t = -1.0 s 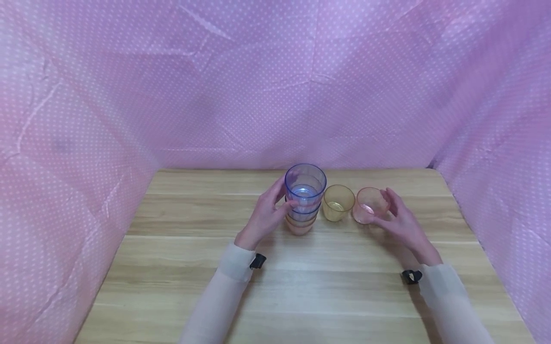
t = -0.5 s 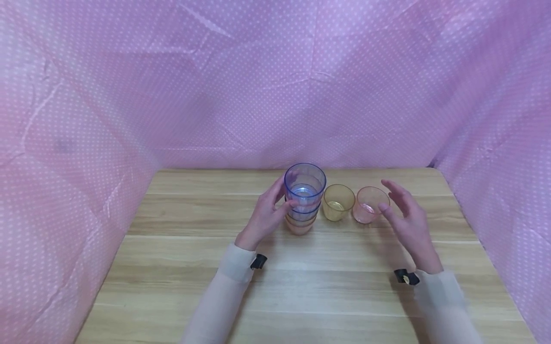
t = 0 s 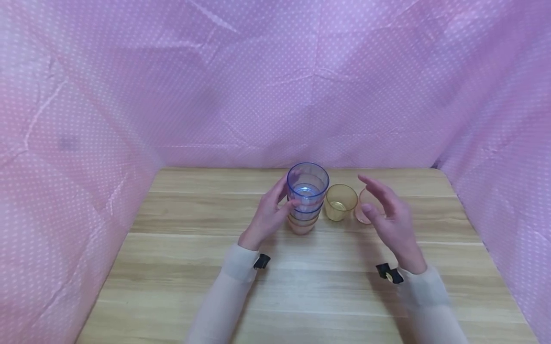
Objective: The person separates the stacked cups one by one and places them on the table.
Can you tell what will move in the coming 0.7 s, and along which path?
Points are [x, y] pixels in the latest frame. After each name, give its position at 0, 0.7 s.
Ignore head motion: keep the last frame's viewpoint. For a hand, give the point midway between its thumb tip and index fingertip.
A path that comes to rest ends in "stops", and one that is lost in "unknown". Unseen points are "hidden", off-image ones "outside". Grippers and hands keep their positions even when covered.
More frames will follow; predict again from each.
right hand: [362, 191] [329, 182]

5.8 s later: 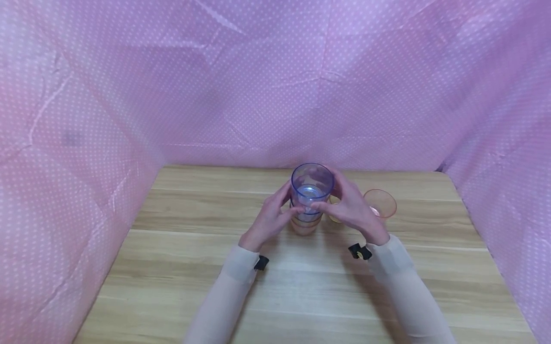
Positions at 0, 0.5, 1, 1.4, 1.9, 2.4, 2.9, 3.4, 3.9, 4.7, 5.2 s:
clear blue plastic cup: [312, 186] [311, 187] [311, 187] [311, 186] [312, 185] [314, 182] [317, 181] [322, 180] [329, 183] [345, 187] [359, 189]
right hand: [313, 187] [311, 187] [311, 186] [311, 186] [312, 185] [313, 183] [316, 181] [321, 180] [330, 183] [345, 188] [359, 190]

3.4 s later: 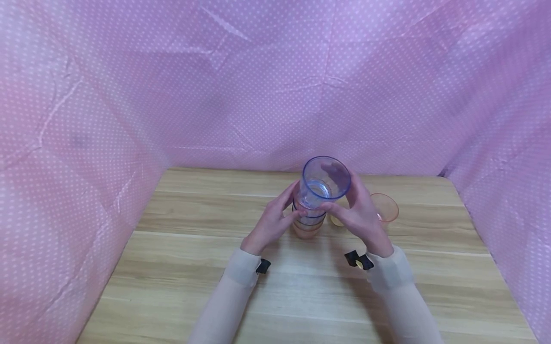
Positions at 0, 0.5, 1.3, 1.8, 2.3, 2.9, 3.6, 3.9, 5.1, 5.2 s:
clear blue plastic cup: [325, 183] [331, 185] [348, 189] [361, 191] [380, 193] [398, 193] [422, 192] [429, 192] [431, 205] [431, 206]
right hand: [324, 183] [332, 186] [347, 190] [361, 193] [380, 194] [401, 197] [425, 194] [432, 195] [437, 206] [437, 207]

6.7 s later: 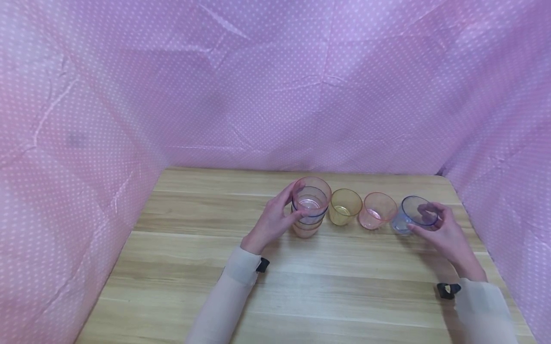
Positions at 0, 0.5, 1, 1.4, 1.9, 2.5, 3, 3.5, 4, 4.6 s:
right hand: [418, 218] [418, 218] [418, 218] [421, 216] [434, 209] [422, 203] [378, 203] [336, 201] [321, 196] [317, 195]

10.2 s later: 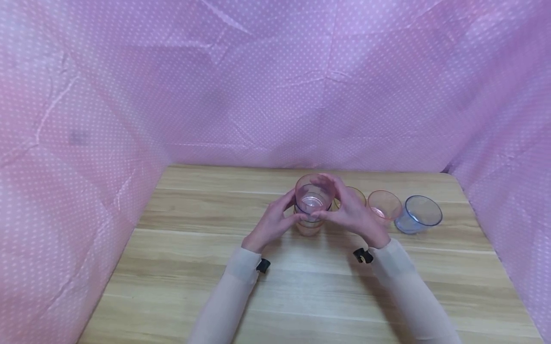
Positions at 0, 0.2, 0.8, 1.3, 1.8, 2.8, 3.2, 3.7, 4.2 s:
clear pink plastic cup: [314, 195] [315, 195] [315, 195] [315, 195] [315, 195] [320, 189] [325, 188] [333, 191] [347, 193]
right hand: [314, 197] [314, 197] [314, 197] [316, 195] [314, 197] [321, 191] [323, 190] [332, 191] [346, 194]

